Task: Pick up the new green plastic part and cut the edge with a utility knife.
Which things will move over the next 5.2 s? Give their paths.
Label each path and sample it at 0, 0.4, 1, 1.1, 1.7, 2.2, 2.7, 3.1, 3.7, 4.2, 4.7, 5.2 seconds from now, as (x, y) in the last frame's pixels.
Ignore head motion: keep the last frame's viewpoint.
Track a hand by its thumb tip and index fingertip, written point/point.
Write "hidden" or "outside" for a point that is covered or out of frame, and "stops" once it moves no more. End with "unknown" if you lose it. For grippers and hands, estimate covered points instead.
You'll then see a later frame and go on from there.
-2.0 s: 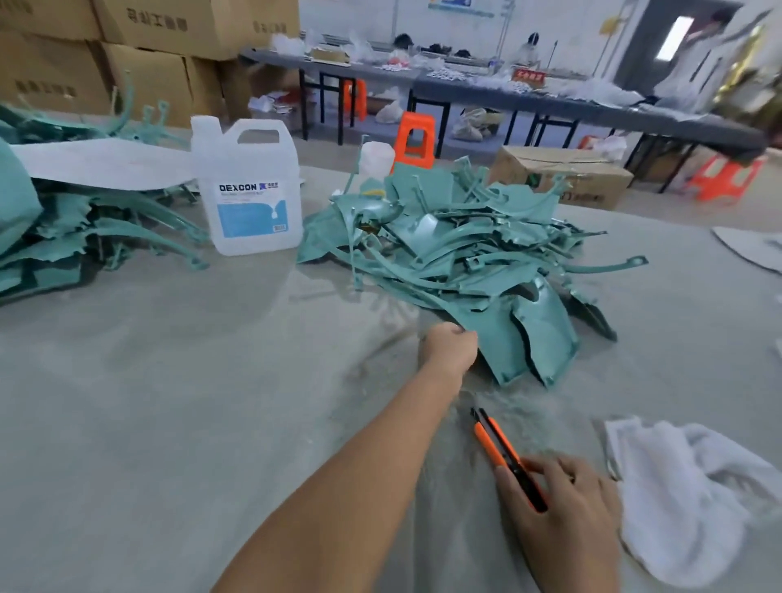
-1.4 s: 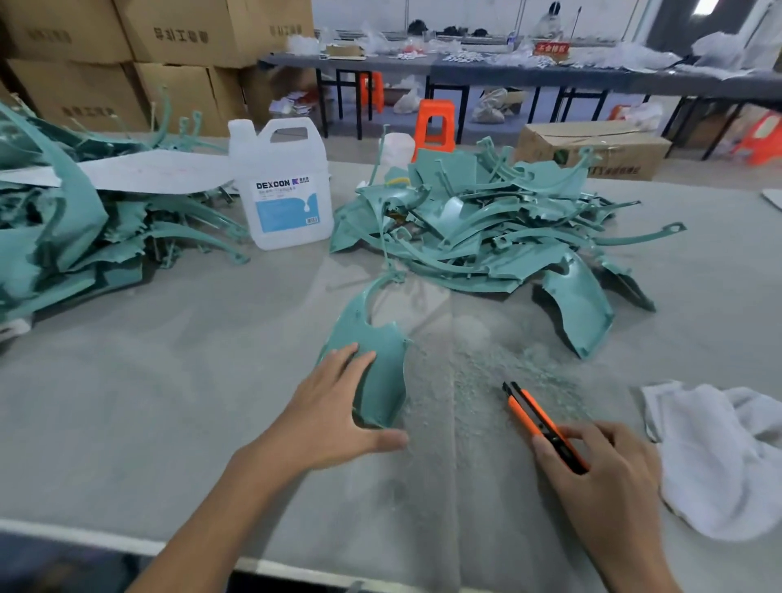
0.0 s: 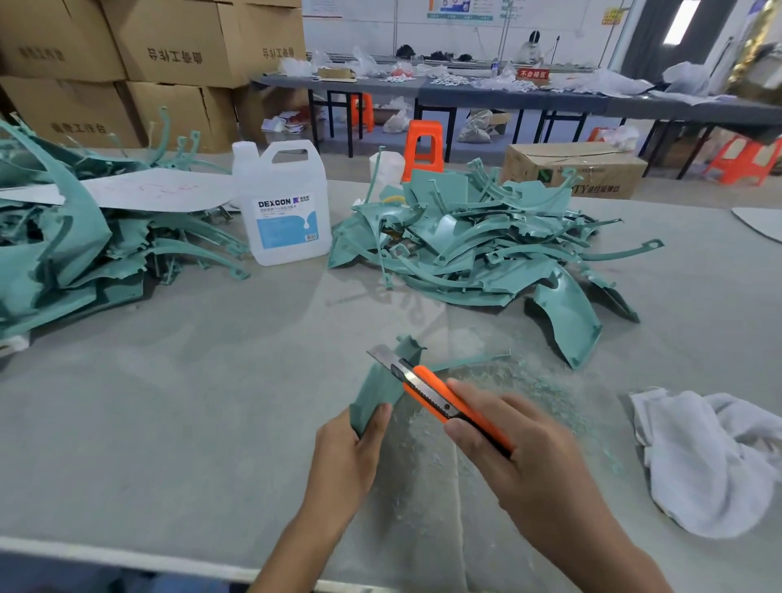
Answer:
green plastic part: (380, 389) (388, 382) (390, 382) (388, 380) (385, 391) (390, 381) (376, 400) (369, 434) (418, 433) stops
orange utility knife: (442, 401) (459, 368) (478, 360) (493, 365) (430, 398) (465, 375) (478, 380) (492, 399) (463, 413) (455, 413) (455, 412) (445, 415)
left hand: (383, 406)/(364, 440) (384, 406)/(363, 446) (385, 407)/(372, 441) (383, 406)/(367, 440) (385, 407)/(364, 444) (384, 405)/(369, 442) (359, 388)/(381, 401) (333, 427)/(310, 426) (418, 446)/(389, 395) (418, 447)/(388, 397) (417, 447)/(389, 402) (411, 449)/(393, 409)
right hand: (457, 430)/(449, 375) (473, 387)/(465, 350) (486, 381)/(474, 347) (505, 385)/(495, 351) (452, 424)/(445, 368) (472, 390)/(464, 359) (479, 396)/(474, 369) (495, 424)/(492, 391) (473, 436)/(466, 400) (462, 436)/(451, 394) (464, 436)/(452, 398) (453, 440)/(447, 399)

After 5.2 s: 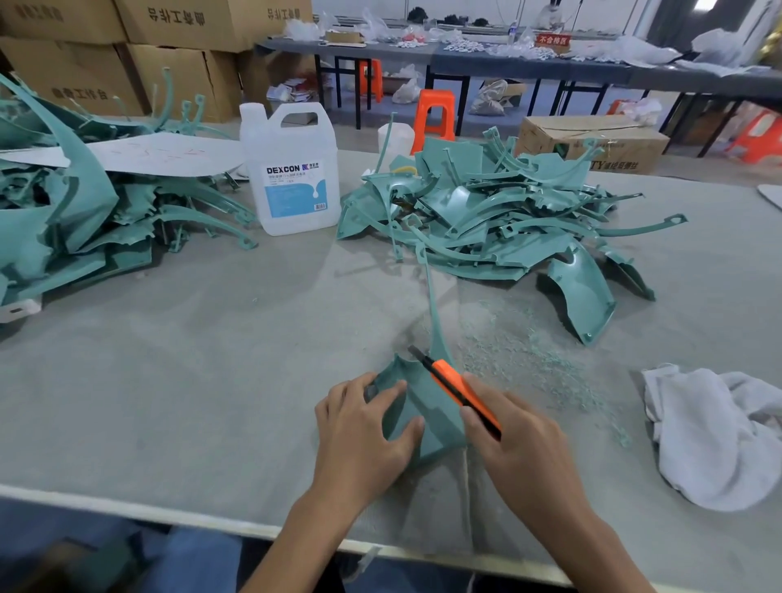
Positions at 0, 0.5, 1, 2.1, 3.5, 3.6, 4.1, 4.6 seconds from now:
green plastic part: (424, 408) (421, 408) (411, 419) (421, 406) (327, 436) (300, 421) (264, 378) (287, 349)
orange utility knife: (455, 386) (451, 389) (486, 381) (503, 301) (537, 356) (532, 360) (521, 374) (477, 389)
left hand: (420, 418)/(402, 379) (422, 419)/(401, 380) (365, 406)/(367, 361) (453, 440)/(399, 362) (376, 395)/(360, 340) (409, 359)/(404, 336) (426, 350)/(424, 355) (405, 366)/(413, 363)
right hand: (462, 411)/(458, 370) (456, 410)/(454, 371) (494, 402)/(490, 363) (504, 309)/(503, 287) (535, 383)/(537, 361) (531, 386)/(534, 361) (518, 394)/(520, 371) (481, 414)/(489, 390)

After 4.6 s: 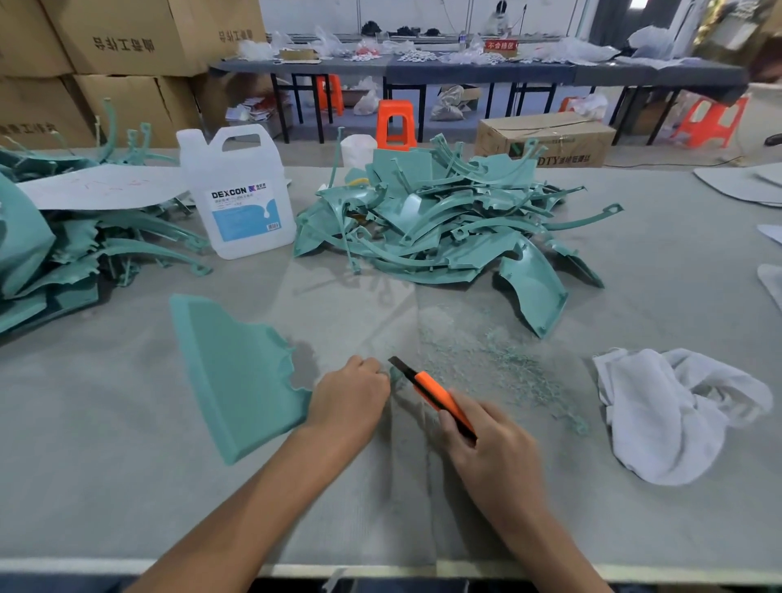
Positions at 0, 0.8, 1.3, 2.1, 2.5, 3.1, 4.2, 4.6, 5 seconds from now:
green plastic part: (242, 377) (227, 405) (220, 404) (294, 399) (317, 402) (321, 351) (329, 393) (327, 380) (326, 380)
orange utility knife: (436, 395) (447, 397) (445, 397) (467, 383) (469, 383) (475, 382) (365, 379) (426, 318) (436, 304)
left hand: (365, 380)/(375, 375) (368, 384)/(383, 373) (368, 387)/(378, 386) (362, 306)/(374, 317) (313, 411)/(302, 372) (303, 380)/(311, 362) (340, 401)/(339, 411) (332, 394)/(331, 380) (334, 398)/(334, 387)
right hand: (442, 420)/(448, 395) (452, 407)/(452, 383) (449, 408)/(446, 384) (468, 397)/(474, 375) (471, 399)/(475, 377) (474, 398)/(476, 381) (376, 401)/(362, 356) (435, 325)/(425, 305) (439, 307)/(427, 292)

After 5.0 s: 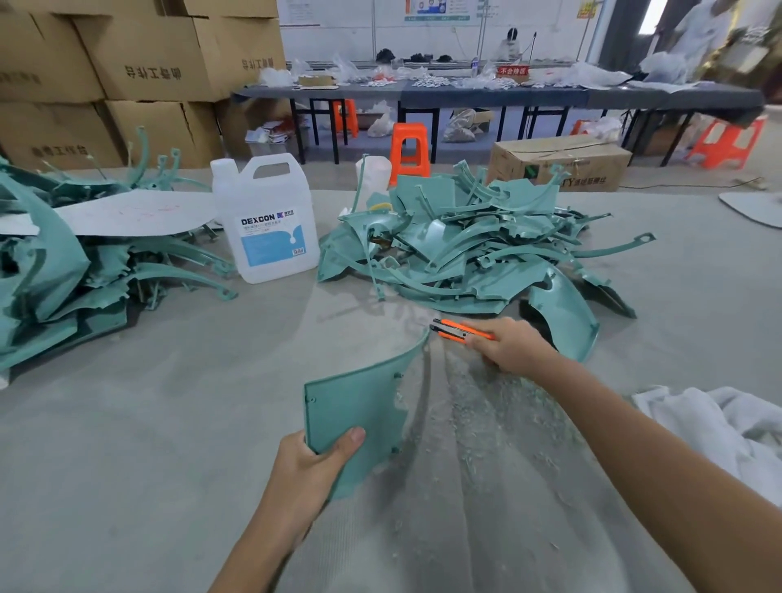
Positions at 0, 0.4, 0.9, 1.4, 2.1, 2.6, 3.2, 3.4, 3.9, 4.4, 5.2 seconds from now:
green plastic part: (357, 413) (358, 413) (357, 417) (358, 411) (354, 416) (286, 340) (370, 380) (387, 387) (398, 387) (401, 387) (397, 393)
orange utility knife: (464, 333) (434, 376) (404, 387) (465, 341) (497, 373) (499, 375) (511, 372) (479, 391) (426, 454) (420, 439) (423, 384)
left hand: (366, 433)/(364, 421) (365, 430)/(365, 414) (362, 426)/(362, 414) (366, 426)/(363, 413) (354, 474)/(352, 454) (247, 302)/(256, 275) (356, 381)/(349, 370) (378, 364)/(369, 364) (385, 387)/(379, 389) (392, 393)/(384, 394) (389, 398)/(391, 393)
right hand: (467, 336)/(454, 320) (442, 394)/(432, 353) (421, 412)/(408, 367) (472, 345)/(463, 328) (503, 386)/(505, 357) (504, 390)/(512, 360) (516, 392)/(512, 374) (483, 410)/(477, 398) (421, 454)/(406, 421) (415, 445)/(402, 410) (414, 391)/(407, 340)

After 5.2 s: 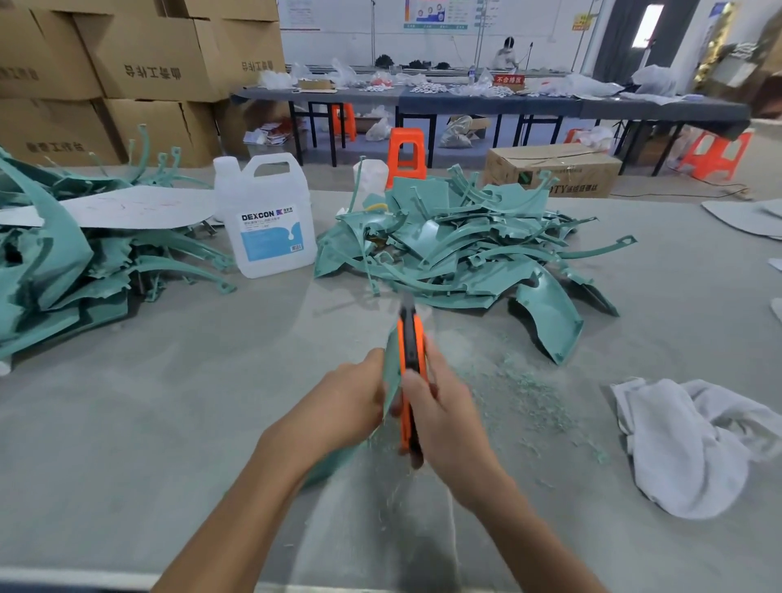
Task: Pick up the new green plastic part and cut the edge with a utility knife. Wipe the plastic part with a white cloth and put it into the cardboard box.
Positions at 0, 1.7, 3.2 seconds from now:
green plastic part: (389, 379) (378, 357) (383, 372)
orange utility knife: (412, 367) (529, 412) (529, 412)
white cloth: (693, 443) (675, 442) (410, 396)
left hand: (380, 384)/(382, 379) (365, 394)/(366, 368) (398, 373)/(425, 341)
right hand: (404, 375)/(398, 327) (702, 452)/(693, 449) (400, 377)/(389, 354)

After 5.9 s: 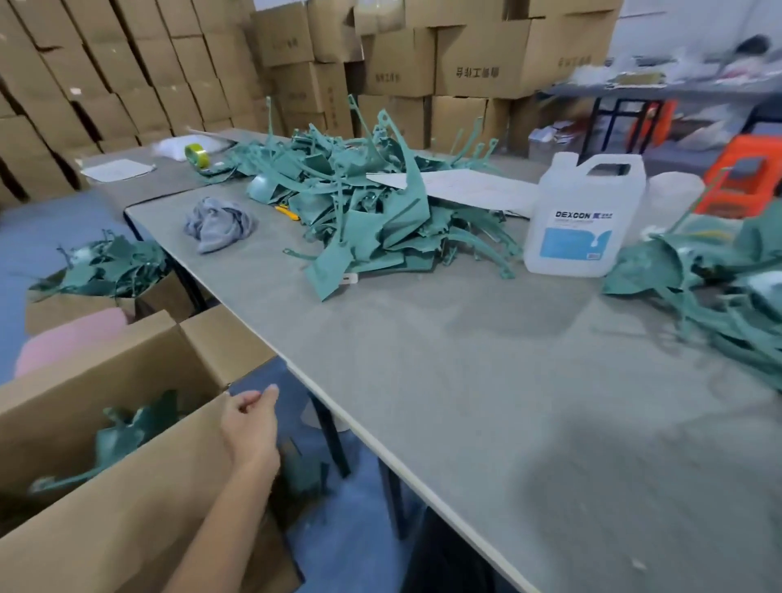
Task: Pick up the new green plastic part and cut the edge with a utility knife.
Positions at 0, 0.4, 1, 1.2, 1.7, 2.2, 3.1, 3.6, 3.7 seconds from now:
green plastic part: (745, 351) (745, 351) outside (645, 385) (654, 371) (629, 430) (643, 411) (657, 410) (681, 437)

